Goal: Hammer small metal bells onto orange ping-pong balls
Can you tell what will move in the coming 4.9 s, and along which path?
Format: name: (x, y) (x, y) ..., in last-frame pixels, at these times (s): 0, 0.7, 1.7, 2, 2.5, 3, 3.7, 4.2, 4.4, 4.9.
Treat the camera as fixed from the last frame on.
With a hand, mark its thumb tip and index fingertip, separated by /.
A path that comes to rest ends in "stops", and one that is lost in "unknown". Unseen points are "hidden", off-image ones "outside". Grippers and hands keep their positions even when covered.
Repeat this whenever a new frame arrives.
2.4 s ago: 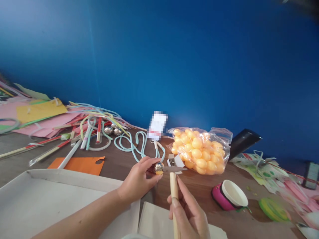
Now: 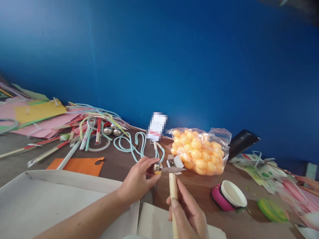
small hammer with wooden handle: (173, 188) (152, 201) (160, 216) stops
orange ping-pong ball with silver studs: (158, 168) (153, 160) (169, 187) (174, 186) (184, 184) (188, 182) (179, 184) stops
left hand: (158, 173)/(162, 160) (155, 165)/(154, 152) (168, 192)/(175, 177) (159, 193)/(175, 177) (177, 171)/(177, 170) (180, 166)/(177, 161) (175, 183)/(172, 183) (176, 185)/(172, 183) (175, 185)/(172, 184) (173, 181)/(172, 183)
right hand: (176, 196)/(177, 178) (158, 206)/(155, 198) (173, 189)/(170, 177) (179, 188)/(174, 182) (189, 185)/(186, 181) (192, 184)/(190, 179) (187, 185)/(181, 182) (185, 185)/(179, 185) (185, 184)/(179, 185) (185, 184)/(179, 182)

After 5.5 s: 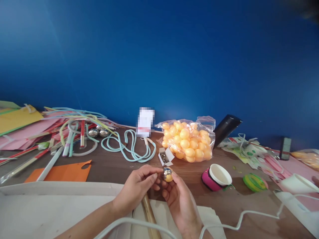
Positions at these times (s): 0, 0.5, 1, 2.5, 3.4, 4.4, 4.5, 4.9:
left hand: (160, 174)/(164, 171) (164, 179)/(162, 177) (163, 177)/(159, 180) (161, 176)/(159, 178) (162, 181)/(161, 181) (159, 175)/(160, 177) stops
right hand: (174, 173)/(167, 173) (173, 173)/(168, 177) (174, 173)/(169, 174) (170, 175)/(165, 179) (171, 174)/(168, 177) (171, 176)/(165, 174) stops

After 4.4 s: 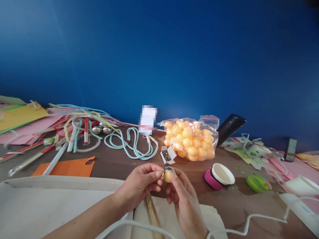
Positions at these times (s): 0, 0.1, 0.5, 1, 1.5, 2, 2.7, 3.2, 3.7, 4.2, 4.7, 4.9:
right hand: (173, 174)/(168, 172) (173, 174)/(168, 171) (172, 174)/(168, 171) (170, 174)/(167, 170) (171, 175)/(168, 170) (170, 175)/(168, 170) (170, 180)/(170, 168) stops

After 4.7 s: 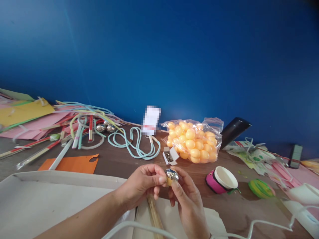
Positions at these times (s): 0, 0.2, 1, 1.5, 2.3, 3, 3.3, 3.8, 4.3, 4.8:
small hammer with wooden handle: (153, 207) (153, 207) (153, 207) (153, 207) (153, 207) (153, 207) (153, 207) (148, 188) (173, 171) (169, 172)
orange ping-pong ball with silver studs: (172, 177) (172, 177) (172, 177) (172, 177) (170, 175) (169, 177) (170, 178) (150, 152) (149, 150) (152, 155)
left hand: (166, 178)/(164, 179) (166, 178)/(164, 179) (167, 178)/(162, 179) (168, 179)/(161, 179) (162, 167)/(160, 172) (168, 172)/(167, 176) (168, 173)/(170, 180) (148, 152)/(149, 151) (146, 148)/(149, 143) (151, 151)/(151, 150)
right hand: (175, 181)/(174, 170) (175, 181)/(174, 169) (174, 181)/(174, 170) (173, 181)/(174, 170) (174, 177)/(171, 167) (173, 178)/(169, 167) (177, 177)/(171, 166) (155, 212)/(151, 185) (167, 182)/(164, 180) (169, 185)/(168, 171)

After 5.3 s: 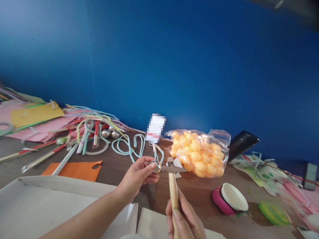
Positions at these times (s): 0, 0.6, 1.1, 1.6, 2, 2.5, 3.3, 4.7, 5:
small hammer with wooden handle: (173, 189) (174, 188) (177, 188) (172, 189) (171, 190) (171, 189) (171, 189) (171, 189) (163, 192)
orange ping-pong ball with silver studs: (157, 167) (157, 167) (156, 167) (156, 167) (157, 167) (157, 167) (157, 168) (155, 166) (151, 161)
left hand: (157, 163)/(156, 161) (156, 162)/(156, 161) (156, 163)/(156, 161) (156, 163)/(156, 162) (156, 162)/(156, 162) (156, 162)/(155, 162) (156, 162)/(155, 162) (155, 161)/(153, 160) (150, 158)/(150, 157)
right hand: (173, 203)/(172, 185) (172, 203)/(172, 185) (176, 205)/(175, 185) (172, 204)/(172, 186) (172, 204)/(171, 186) (172, 204)/(171, 186) (171, 203)/(172, 186) (171, 202)/(171, 186) (164, 204)/(164, 188)

